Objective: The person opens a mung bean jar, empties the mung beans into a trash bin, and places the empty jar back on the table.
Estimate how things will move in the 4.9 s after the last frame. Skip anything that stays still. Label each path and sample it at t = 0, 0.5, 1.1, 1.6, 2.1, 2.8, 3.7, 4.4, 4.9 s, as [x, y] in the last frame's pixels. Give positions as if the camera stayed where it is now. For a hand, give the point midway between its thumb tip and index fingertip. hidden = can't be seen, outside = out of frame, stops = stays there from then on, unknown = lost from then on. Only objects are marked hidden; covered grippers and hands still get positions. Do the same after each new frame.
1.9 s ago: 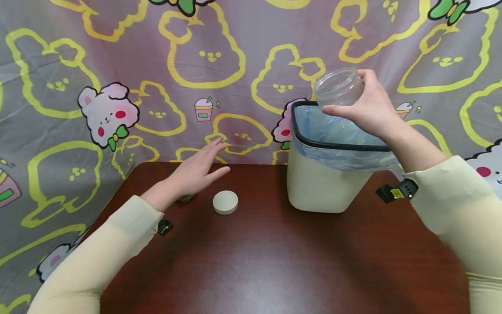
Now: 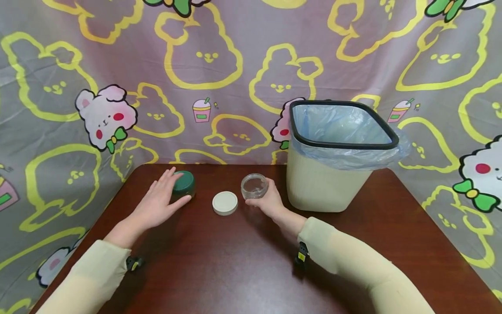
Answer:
clear mung bean jar: [184, 191] [184, 191] [184, 191] [184, 191] [184, 191] [186, 192] [186, 192] [205, 190] [229, 195]
green jar lid: [182, 181] [182, 181] [182, 181] [182, 181] [182, 181] [184, 181] [183, 180] [198, 183] [219, 186]
right hand: [254, 190] [254, 193] [253, 190] [258, 185] [262, 197] [273, 204] [275, 212] [258, 203] [256, 200]

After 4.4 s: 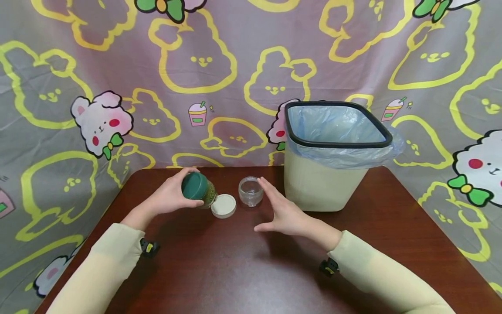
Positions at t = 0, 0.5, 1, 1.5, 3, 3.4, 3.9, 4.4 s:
clear mung bean jar: [202, 192] [225, 195] [244, 199] [254, 201] [265, 206] [266, 204] [267, 210] [267, 210]
green jar lid: [195, 186] [215, 187] [232, 192] [242, 195] [254, 197] [256, 194] [258, 201] [258, 200]
left hand: [200, 187] [223, 189] [240, 195] [251, 197] [264, 197] [265, 194] [262, 199] [260, 200]

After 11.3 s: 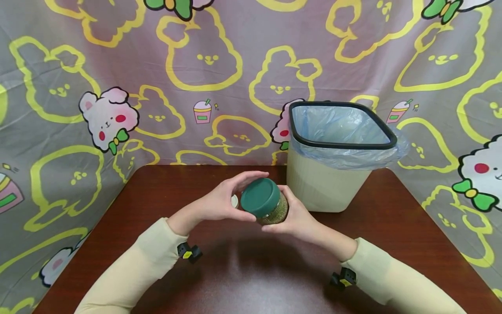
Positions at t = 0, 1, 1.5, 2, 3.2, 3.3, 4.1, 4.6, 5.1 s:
green jar lid: [260, 195] [259, 194] [257, 195] [259, 194] [260, 193] [260, 193] [260, 195] [259, 194] [244, 190]
left hand: [261, 196] [259, 196] [259, 197] [260, 196] [261, 196] [261, 196] [259, 194] [260, 193] [246, 189]

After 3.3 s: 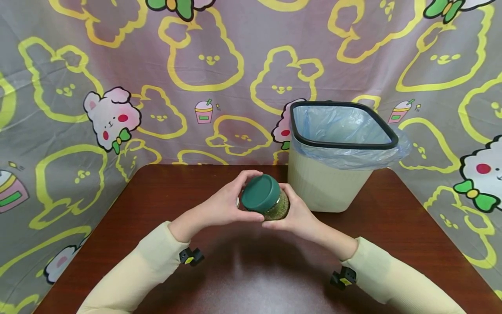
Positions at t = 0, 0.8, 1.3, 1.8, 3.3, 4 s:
green jar lid: [260, 193] [261, 194] [259, 193] [245, 190] [197, 215] [196, 218]
left hand: [262, 196] [260, 193] [261, 192] [246, 189] [197, 215] [197, 220]

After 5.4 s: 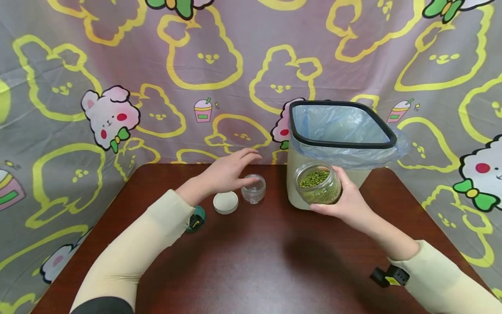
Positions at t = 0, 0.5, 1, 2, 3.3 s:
clear mung bean jar: [318, 185] [341, 161] [361, 135] [381, 78] [371, 76]
left hand: [260, 170] [297, 141] [314, 145] [312, 149] [313, 150]
right hand: [316, 186] [337, 164] [355, 138] [376, 84] [373, 77]

